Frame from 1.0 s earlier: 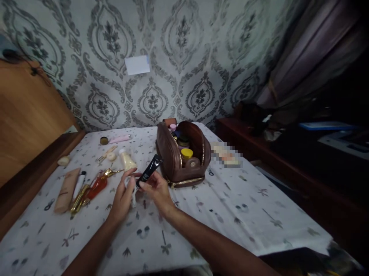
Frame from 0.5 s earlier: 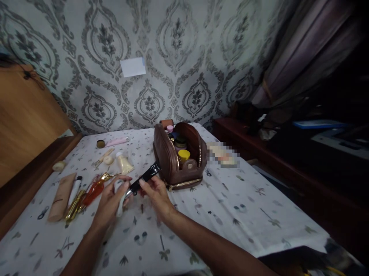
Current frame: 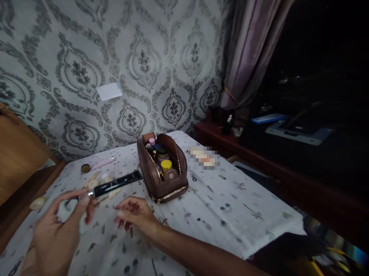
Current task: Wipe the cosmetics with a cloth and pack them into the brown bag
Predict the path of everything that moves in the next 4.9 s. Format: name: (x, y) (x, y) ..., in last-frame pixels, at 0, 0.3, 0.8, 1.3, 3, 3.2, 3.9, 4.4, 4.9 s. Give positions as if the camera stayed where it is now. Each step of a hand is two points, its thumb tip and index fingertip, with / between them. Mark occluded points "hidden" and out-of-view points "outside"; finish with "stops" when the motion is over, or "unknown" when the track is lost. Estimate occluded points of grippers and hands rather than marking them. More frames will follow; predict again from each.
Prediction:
black tube with silver cap: (142, 167) (152, 146) hidden hidden (167, 149) stops
white wiping cloth: (118, 174) (127, 144) (168, 143) (163, 143) (67, 181) (74, 189) (93, 208) (108, 224) (111, 226)
slim cream tube: (90, 182) (90, 182) (90, 182) (90, 182) (90, 182) (90, 182) (85, 177) (120, 197) (106, 196)
right hand: (117, 212)/(118, 211) (114, 221)/(117, 217) (113, 225)/(117, 219) (112, 226)/(116, 222) (108, 231)/(114, 231) (108, 227)/(113, 231) (110, 220)/(108, 226) (115, 214)/(117, 212) (113, 228)/(113, 226)

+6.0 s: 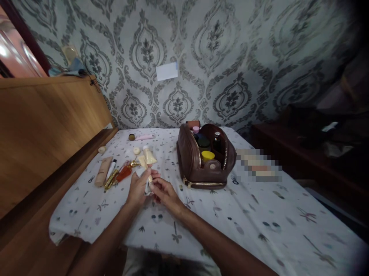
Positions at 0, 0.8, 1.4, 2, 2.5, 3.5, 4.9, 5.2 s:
white wiping cloth: (148, 186) (140, 170) (150, 189) (147, 185) (140, 176) (140, 174) (219, 135) (219, 134)
slim cream tube: (145, 166) (149, 174) (146, 168) (144, 164) (149, 172) (165, 159) (219, 147) (220, 147)
left hand: (152, 167)/(150, 165) (143, 155)/(145, 156) (152, 168)/(153, 167) (150, 166)/(150, 167) (142, 164)/(143, 163) (151, 166)/(147, 161) (216, 138)/(217, 133) (218, 138)/(218, 133)

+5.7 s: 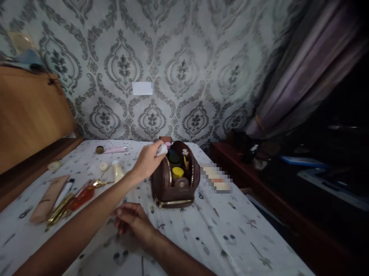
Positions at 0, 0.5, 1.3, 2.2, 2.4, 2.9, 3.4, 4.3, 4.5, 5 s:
white wiping cloth: (162, 150) (113, 182) (87, 177) (118, 208) (105, 205) (90, 199) (108, 212) (110, 203) (131, 177) (163, 140)
white tube with black cap: (63, 193) (63, 193) (89, 189) (110, 206) (115, 210) (103, 208) (115, 199) (135, 183) (153, 168) (171, 142)
left hand: (166, 152)/(168, 154) (121, 176)/(120, 186) (97, 178)/(91, 182) (124, 211)/(117, 205) (112, 202)/(106, 203) (80, 179)/(98, 185) (106, 187)/(118, 195) (117, 184)/(116, 184) (140, 165)/(140, 164) (167, 133)/(168, 135)
right hand: (117, 210)/(114, 216) (114, 209)/(113, 215) (115, 207)/(113, 207) (120, 204)/(124, 206) (120, 203)/(126, 208) (109, 218)/(116, 216) (107, 221)/(114, 215) (122, 202)/(122, 202) (122, 203)/(123, 204) (125, 197)/(124, 204)

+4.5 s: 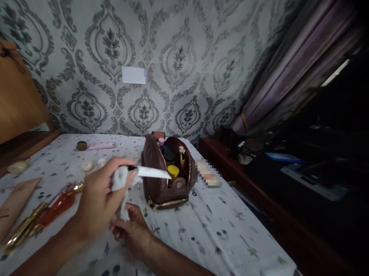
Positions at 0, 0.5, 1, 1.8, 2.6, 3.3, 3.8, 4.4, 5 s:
white wiping cloth: (122, 186) (158, 136) (162, 150) (166, 149) (111, 199) hidden hidden (88, 223) (53, 263)
white tube with black cap: (150, 172) (165, 138) (175, 143) (176, 147) (177, 154) stops
gold bulb-ended applicator: (79, 186) (79, 186) (79, 186) (79, 186) (79, 186) (79, 186) (82, 186) (101, 211) (112, 213)
left hand: (133, 171)/(133, 168) (163, 129)/(163, 131) (174, 136)/(174, 137) (174, 145)/(175, 144) (121, 191)/(118, 201) (59, 210)/(56, 203) (81, 186)/(79, 184) (101, 214)/(102, 205) (65, 249)/(67, 244)
right hand: (111, 216)/(112, 213) (113, 206)/(113, 211) (116, 204)/(114, 209) (116, 204)/(113, 211) (107, 215)/(108, 216) (105, 214)/(105, 216) (105, 214)/(105, 217) (104, 218)/(101, 206) (117, 201)/(114, 208)

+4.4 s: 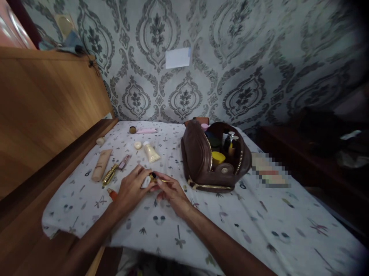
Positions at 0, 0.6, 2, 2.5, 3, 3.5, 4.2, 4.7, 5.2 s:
white wiping cloth: (145, 182) (127, 199) (142, 190) (144, 196) (156, 203) (153, 175) (221, 143) (237, 146) (237, 150)
gold bulb-ended applicator: (153, 177) (161, 180) (155, 186) (158, 186) (162, 186) (161, 164) (231, 145) hidden hidden
left hand: (153, 179)/(153, 173) (133, 194)/(133, 192) (134, 166)/(141, 167) (146, 184)/(147, 178) (143, 196)/(162, 186) (159, 167)/(160, 159) (230, 141)/(231, 138) (237, 147)/(236, 142) (235, 152)/(233, 145)
right hand: (158, 180)/(153, 174) (166, 171)/(162, 177) (158, 185)/(156, 183) (161, 182)/(160, 180) (166, 177)/(165, 185) (174, 166)/(163, 181) (170, 169)/(165, 181) (169, 174)/(168, 179) (169, 175)/(166, 179)

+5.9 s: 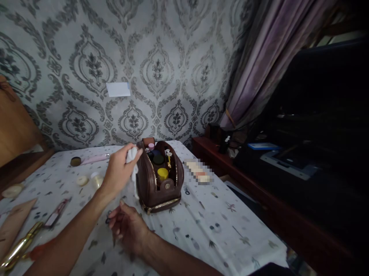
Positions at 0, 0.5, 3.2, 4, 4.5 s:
white wiping cloth: (133, 162) hidden (85, 228) (97, 200) (108, 177)
pink lip gloss: (56, 213) (56, 213) (98, 215) (101, 205) (117, 169)
right hand: (120, 196)/(111, 217) (116, 198)/(111, 215) (117, 209)/(107, 215) (121, 202)/(118, 203) (132, 195)/(121, 201)

